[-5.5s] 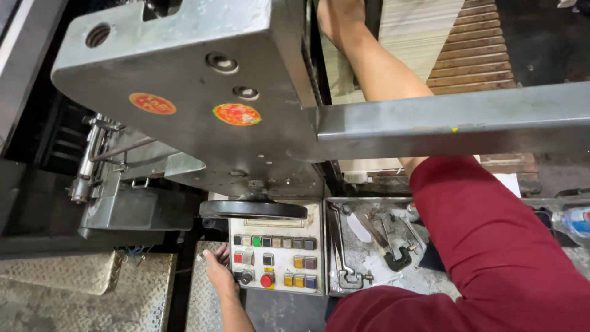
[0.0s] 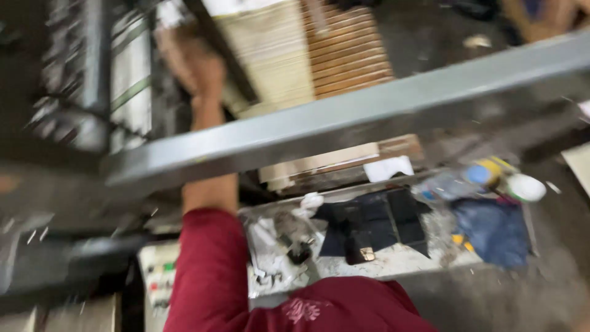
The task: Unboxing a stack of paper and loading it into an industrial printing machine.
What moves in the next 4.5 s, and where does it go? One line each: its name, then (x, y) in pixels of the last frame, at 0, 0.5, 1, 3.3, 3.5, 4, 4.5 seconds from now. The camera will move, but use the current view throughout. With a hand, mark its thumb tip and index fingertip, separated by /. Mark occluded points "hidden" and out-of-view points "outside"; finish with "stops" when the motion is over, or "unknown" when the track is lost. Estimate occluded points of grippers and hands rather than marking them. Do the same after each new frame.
left hand: (200, 48)/(176, 26) (217, 57)/(190, 34) (213, 55)/(186, 30) (423, 56)/(386, 85) (393, 66)/(361, 95) (376, 62)/(353, 88) (386, 74)/(360, 91)

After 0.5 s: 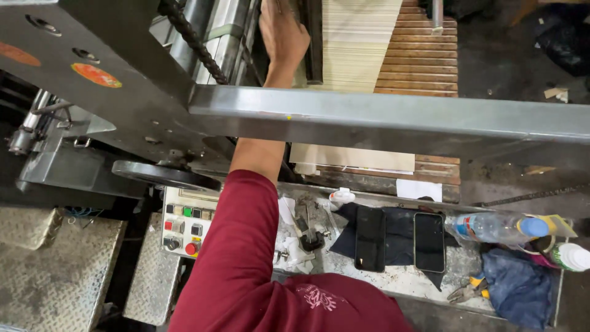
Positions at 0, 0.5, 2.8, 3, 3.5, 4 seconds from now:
left hand: (298, 21)/outside (294, 18)/outside (560, 75)/(495, 95) (519, 77)/(462, 98) (500, 68)/(454, 89) (503, 83)/(462, 94)

